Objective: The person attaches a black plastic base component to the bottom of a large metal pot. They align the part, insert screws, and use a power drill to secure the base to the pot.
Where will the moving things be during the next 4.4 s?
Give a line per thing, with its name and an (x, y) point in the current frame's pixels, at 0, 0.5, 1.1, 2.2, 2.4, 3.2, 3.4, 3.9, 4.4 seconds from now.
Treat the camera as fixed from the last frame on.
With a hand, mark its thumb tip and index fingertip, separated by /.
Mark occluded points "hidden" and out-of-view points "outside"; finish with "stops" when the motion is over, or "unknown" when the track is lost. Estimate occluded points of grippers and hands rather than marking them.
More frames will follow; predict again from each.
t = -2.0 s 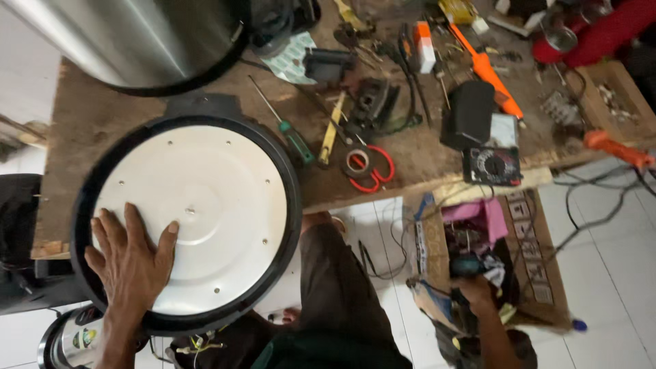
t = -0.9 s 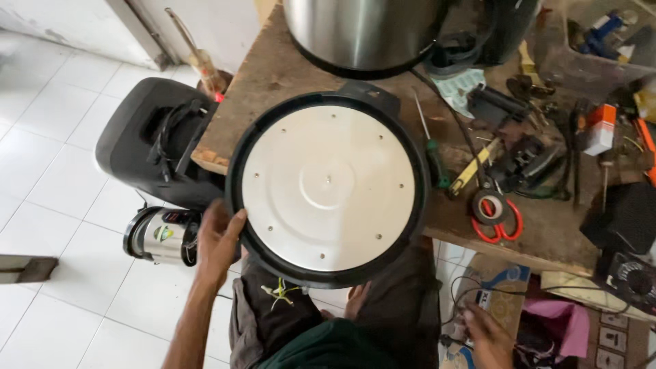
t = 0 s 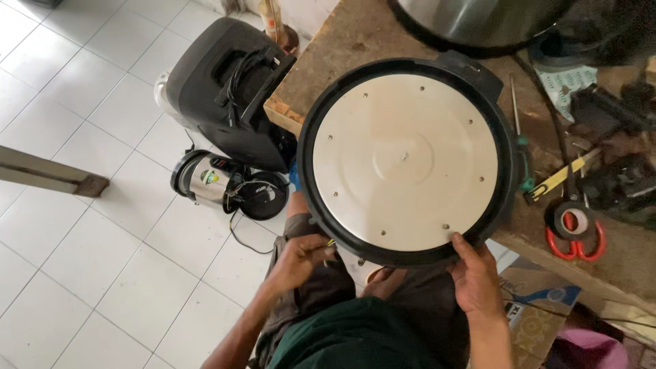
round steel cooker lid with black rim: (406, 161) (402, 161) (359, 115) (403, 154) (401, 156) (385, 166) (390, 167) (395, 124) (390, 119)
left hand: (334, 256)/(337, 262) (320, 186)/(323, 178) (274, 190)/(246, 148) (296, 121)/(278, 55) (297, 125)/(278, 64) (294, 170)/(274, 113) (312, 183)/(281, 128) (316, 136)/(286, 110) (328, 210)/(315, 176)
right hand: (457, 243)/(461, 226) (455, 240)/(454, 227) (424, 200)/(421, 189) (561, 173)/(535, 151) (489, 188)/(532, 157) (486, 195)/(521, 154) (476, 197)/(520, 154) (496, 174)/(501, 116) (511, 174)/(528, 143)

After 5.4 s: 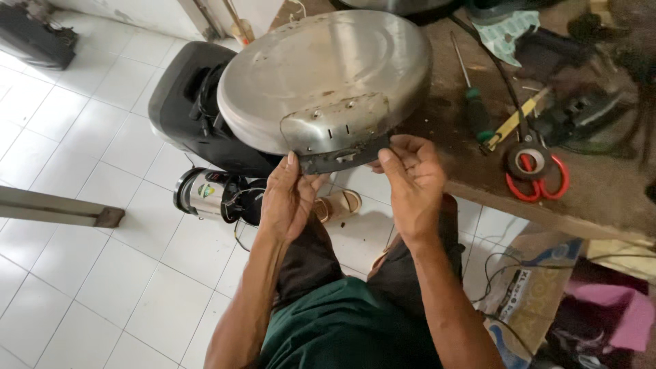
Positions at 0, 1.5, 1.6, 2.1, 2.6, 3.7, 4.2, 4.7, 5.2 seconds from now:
round steel cooker lid with black rim: (324, 84) (327, 106) (328, 107) (327, 111) (326, 106) (327, 107) (329, 107) (329, 102) (337, 99)
black plastic latch bracket: (576, 117) (576, 117) (576, 117) (591, 111) (494, 134) (583, 116) (613, 116) stops
small black plastic hinge piece: (551, 53) (551, 53) (551, 53) (551, 53) (551, 53) (551, 53) (550, 44) (528, 68) (503, 88)
brown cloth rag: hidden hidden hidden hidden (569, 94) (569, 94) (564, 75) (558, 47) (552, 51)
left hand: (293, 160)/(306, 163) (330, 201)/(336, 194) (332, 204)/(332, 196) (338, 210)/(340, 200) (342, 205)/(346, 193) (334, 201)/(338, 185) (336, 200)/(340, 181) (339, 194)/(343, 180) (344, 190)/(345, 186)
right hand: (385, 159)/(394, 146) (445, 163)/(452, 151) (497, 133)/(508, 124) (607, 113)/(610, 114) (494, 167)/(511, 146) (572, 144)/(611, 122) (552, 71)/(568, 52) (551, 77)/(558, 70) (506, 105)/(520, 80)

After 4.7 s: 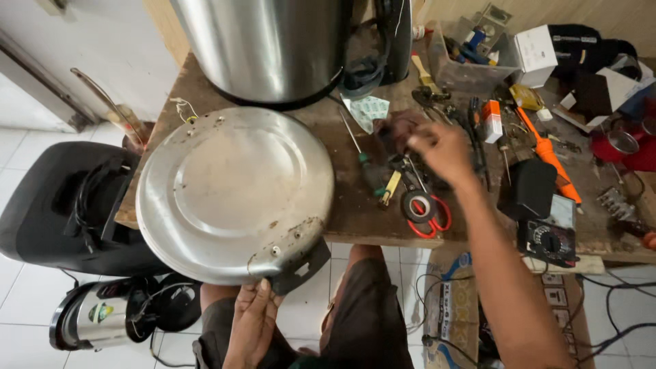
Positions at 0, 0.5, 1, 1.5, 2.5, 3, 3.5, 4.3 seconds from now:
round steel cooker lid with black rim: (235, 195) (242, 189) (230, 197) (227, 198) (231, 199) (229, 208) (233, 201) (233, 200)
curved black plastic cover: hidden hidden hidden hidden (365, 75) (372, 74) (408, 111) (392, 128)
small black plastic hinge piece: (395, 136) (382, 152) (382, 165) (389, 170) (390, 176) stops
left hand: (266, 286)/(267, 268) (270, 277)/(270, 273) (265, 292)/(256, 273) (260, 295)/(249, 271) (237, 289)/(215, 268) (228, 290)/(227, 271) (240, 290)/(235, 268) (243, 284)/(263, 266)
right hand: (412, 146)/(415, 139) (388, 168)/(392, 148) (391, 186)/(393, 158) (386, 177)/(386, 162) (389, 108)/(386, 86) (392, 96)/(396, 96) (420, 87)/(419, 88) (413, 148)/(402, 138)

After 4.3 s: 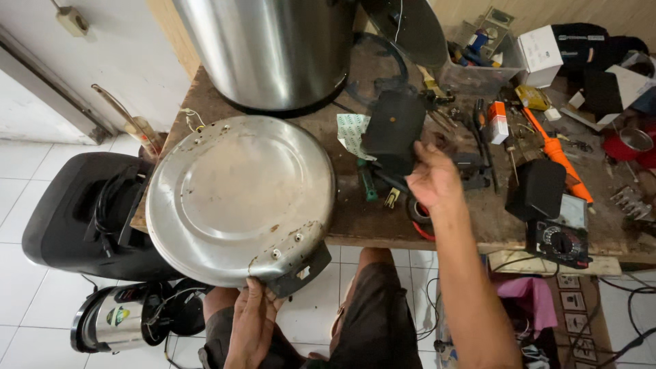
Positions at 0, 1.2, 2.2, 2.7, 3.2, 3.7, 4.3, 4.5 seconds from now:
curved black plastic cover: (394, 128) (368, 170) (364, 180) (361, 179) (361, 179) (361, 179) (368, 173) (369, 172)
left hand: (250, 282)/(270, 265) (262, 285)/(276, 274) (209, 287)/(219, 288) (270, 300)/(276, 282) (194, 294)/(197, 284) (201, 290)/(205, 279) (201, 293)/(202, 296) (213, 289)/(209, 288)
right hand: (415, 147)/(405, 137) (389, 165)/(395, 166) (373, 209)/(387, 188) (334, 264)/(354, 234) (338, 260)/(357, 229) (362, 228)/(377, 205) (359, 216)/(397, 173) (368, 211)/(394, 168)

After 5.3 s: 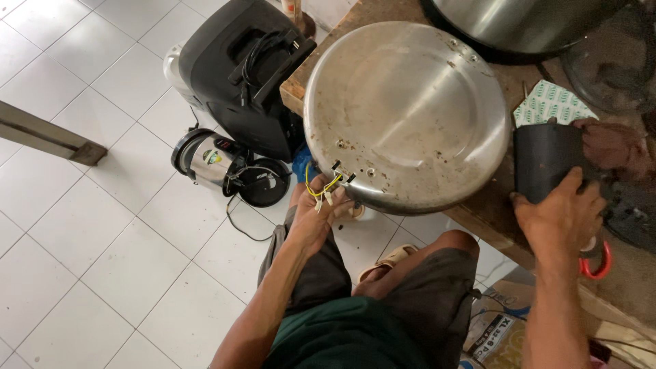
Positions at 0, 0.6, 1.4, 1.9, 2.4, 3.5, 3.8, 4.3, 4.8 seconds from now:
curved black plastic cover: (548, 162) (548, 162) (523, 150) (468, 157) (364, 177) (563, 140) (558, 143) (561, 173) (561, 173)
left hand: (343, 196)/(338, 186) (343, 197)/(330, 195) (341, 196)/(337, 187) (342, 198)/(328, 197) (344, 199)/(341, 187) (334, 193)/(327, 182) (334, 190)/(331, 183) (305, 151)/(305, 150) (348, 185)/(340, 178)
right hand: (518, 203)/(584, 176) (519, 205)/(580, 171) (503, 203)/(565, 154) (502, 211)/(471, 168) (375, 230)/(391, 175) (522, 187)/(611, 161) (526, 186)/(586, 152) (511, 191)/(536, 171) (497, 216)/(526, 196)

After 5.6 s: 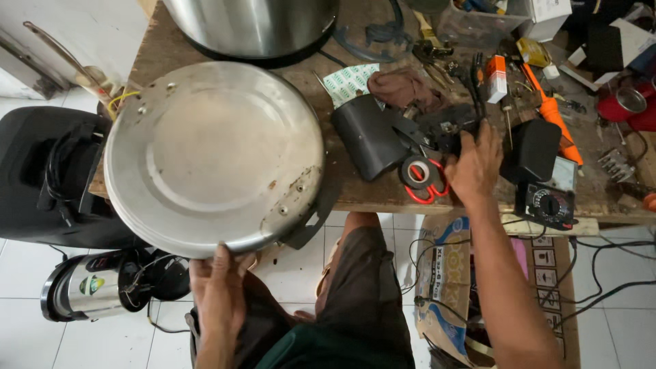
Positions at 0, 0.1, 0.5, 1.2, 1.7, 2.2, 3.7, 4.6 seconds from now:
black plastic latch bracket: (449, 125) (449, 126) (462, 128) (283, 221) (266, 253) (263, 247) (267, 246) (257, 251)
left hand: (223, 255)/(210, 243) (209, 251)/(201, 238) (247, 259)/(224, 240) (238, 269)/(225, 253) (199, 271)/(227, 240) (232, 270)/(236, 252) (224, 270)/(235, 246) (217, 262)/(233, 238)
right hand: (452, 166)/(465, 138) (455, 164)/(466, 140) (461, 143)/(467, 130) (310, 243)/(316, 230) (278, 285)/(280, 274) (275, 281)/(276, 281) (274, 283)/(278, 278) (273, 285)/(253, 238)

